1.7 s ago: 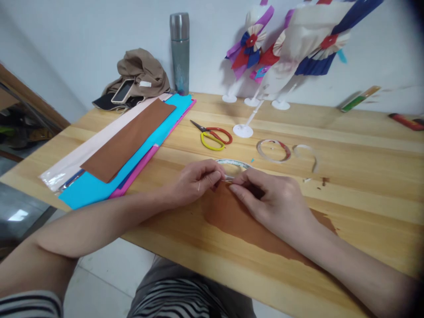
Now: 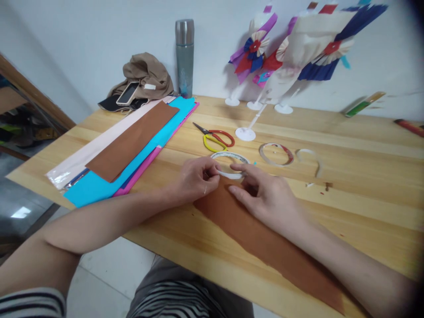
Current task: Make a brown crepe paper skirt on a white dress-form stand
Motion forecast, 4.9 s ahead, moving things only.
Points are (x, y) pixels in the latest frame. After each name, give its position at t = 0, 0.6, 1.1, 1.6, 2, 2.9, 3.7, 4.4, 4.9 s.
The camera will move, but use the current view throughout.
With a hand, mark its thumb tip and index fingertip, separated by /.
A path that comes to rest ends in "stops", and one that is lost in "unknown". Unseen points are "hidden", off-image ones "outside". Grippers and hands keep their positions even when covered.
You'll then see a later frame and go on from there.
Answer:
brown crepe paper strip: (265, 238) (267, 242) (265, 236) (268, 236) (271, 231) (266, 229) (269, 205) (264, 216) (257, 224)
white double-sided tape roll: (229, 165) (233, 166) (227, 166) (223, 161) (226, 166) (224, 164) (216, 163) (219, 165) (221, 164)
left hand: (216, 178)/(212, 180) (219, 179)/(215, 176) (221, 174)/(211, 180) (218, 175)/(210, 180) (224, 176)/(211, 181) (226, 173)/(215, 180) (214, 173)/(205, 178) (220, 174)/(207, 180) (223, 177)/(209, 183)
right hand: (233, 185)/(227, 169) (233, 186)/(235, 184) (233, 184)/(231, 170) (234, 181)/(243, 191) (235, 180)/(241, 189) (232, 182)/(229, 183) (212, 215)/(213, 222) (229, 179)/(237, 186) (229, 181)/(230, 188)

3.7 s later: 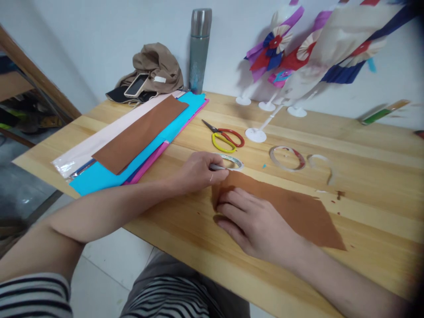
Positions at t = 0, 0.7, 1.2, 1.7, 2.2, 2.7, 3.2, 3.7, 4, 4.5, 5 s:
brown crepe paper strip: (282, 209) (275, 220) (268, 228) (267, 224) (268, 225) (268, 226) (265, 228) (261, 239) (268, 233) (273, 229) (275, 219)
white double-sided tape roll: (227, 163) (230, 165) (232, 164) (232, 166) (232, 167) (224, 159) (225, 162) (223, 150) (227, 155) (234, 160) (233, 162)
left hand: (223, 172)/(214, 177) (230, 174)/(217, 179) (233, 177)/(218, 182) (233, 179)/(219, 184) (236, 180)/(225, 188) (230, 172)/(225, 178) (228, 170)/(226, 177) (227, 165)/(225, 169) (232, 166)/(228, 170) (238, 168)/(227, 176) (234, 164)/(225, 177)
right hand: (219, 215)/(219, 222) (239, 179)/(247, 187) (240, 182)/(241, 189) (240, 180)/(253, 189) (241, 180)/(246, 179) (240, 179)/(245, 178) (241, 187)/(235, 186) (234, 204)/(224, 208) (241, 189)/(241, 199) (248, 183)/(238, 169) (246, 186)/(231, 169)

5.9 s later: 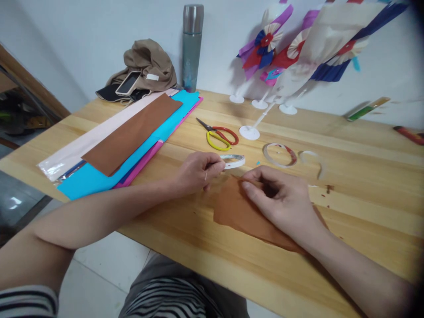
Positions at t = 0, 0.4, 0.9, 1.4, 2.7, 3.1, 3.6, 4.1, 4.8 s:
brown crepe paper strip: (265, 221) (262, 221) (264, 220) (263, 220) (262, 220) (260, 221) (258, 221) stops
left hand: (225, 165)/(214, 178) (225, 168)/(212, 181) (225, 171)/(213, 184) (226, 171)/(215, 184) (225, 173)/(214, 187) (230, 176)/(216, 186) (230, 176)/(211, 183) (228, 175)/(210, 180) (233, 177)/(214, 185)
right hand: (244, 181)/(246, 191) (239, 181)/(242, 190) (238, 178)/(245, 188) (235, 177)/(245, 189) (233, 175)/(247, 190) (234, 178)/(247, 191) (234, 181)/(242, 193) (237, 182)/(244, 194) (233, 181)/(241, 188)

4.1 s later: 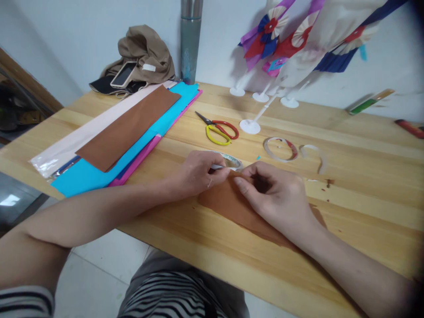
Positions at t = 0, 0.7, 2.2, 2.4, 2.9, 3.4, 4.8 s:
brown crepe paper strip: (257, 219) (256, 217) (279, 206) (281, 206) (261, 218) (260, 214) (263, 213)
white double-sided tape roll: (224, 163) (226, 163) (246, 137) (246, 137) (232, 162) (236, 160) (232, 158)
left hand: (228, 170)/(210, 174) (232, 171)/(213, 179) (242, 176)/(220, 187) (236, 167)/(221, 176) (234, 171)/(231, 176) (230, 172)/(223, 180) (229, 171)/(224, 178)
right hand: (237, 177)/(244, 188) (233, 176)/(241, 182) (260, 149)/(258, 160) (260, 150)/(258, 162) (240, 174)/(236, 181) (239, 173)/(236, 156) (246, 171)/(253, 178)

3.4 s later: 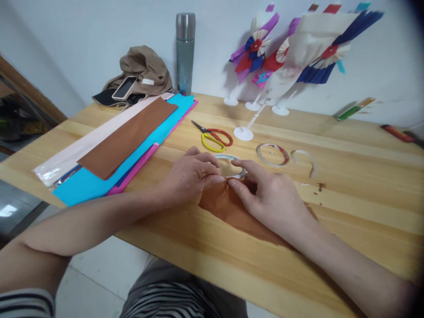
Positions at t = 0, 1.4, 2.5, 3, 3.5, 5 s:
brown crepe paper strip: (253, 219) (255, 218) (251, 221) (245, 224) (245, 227) (242, 222)
white double-sided tape roll: (229, 167) (225, 165) (223, 172) stops
left hand: (224, 178)/(218, 186) (222, 177)/(218, 184) (222, 185)/(213, 190) (219, 186)/(217, 194) (215, 188)/(216, 193) (214, 185)/(216, 190)
right hand: (233, 179)/(230, 163) (238, 177)/(245, 183) (234, 183)/(240, 195) (230, 186)/(234, 198) (230, 188)/(232, 199) (232, 185)/(237, 194)

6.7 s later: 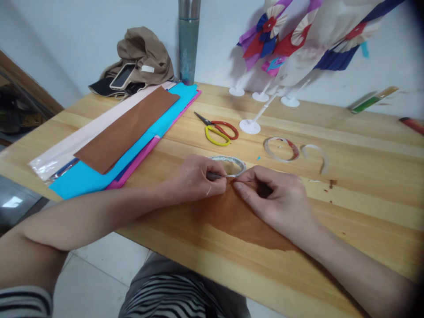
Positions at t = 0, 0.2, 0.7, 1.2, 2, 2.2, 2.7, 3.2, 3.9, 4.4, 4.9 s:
brown crepe paper strip: (248, 219) (246, 219) (246, 217) (247, 218) (259, 205) (265, 201) (265, 201) (258, 213) (255, 214) (251, 213) (246, 206)
white double-sided tape roll: (227, 167) (227, 167) (228, 166) (228, 167) (237, 152) (241, 148) (241, 152) (232, 162) (230, 161) (231, 167) (230, 162)
left hand: (221, 182)/(221, 188) (220, 181)/(221, 188) (221, 180)/(222, 187) (221, 182)/(222, 189) (235, 163)/(222, 145) (238, 191)/(231, 184) (223, 185)/(214, 180) (234, 183)/(228, 185) (225, 177)/(219, 187) (232, 178)/(223, 186) (229, 172)/(219, 180)
right hand: (237, 181)/(238, 190) (237, 182)/(237, 189) (238, 182)/(239, 190) (237, 180)/(248, 191) (250, 164)/(245, 173) (255, 159)/(251, 168) (254, 160)/(249, 169) (243, 177)/(235, 182) (240, 174)/(240, 161) (238, 175)/(235, 172) (243, 176)/(248, 179)

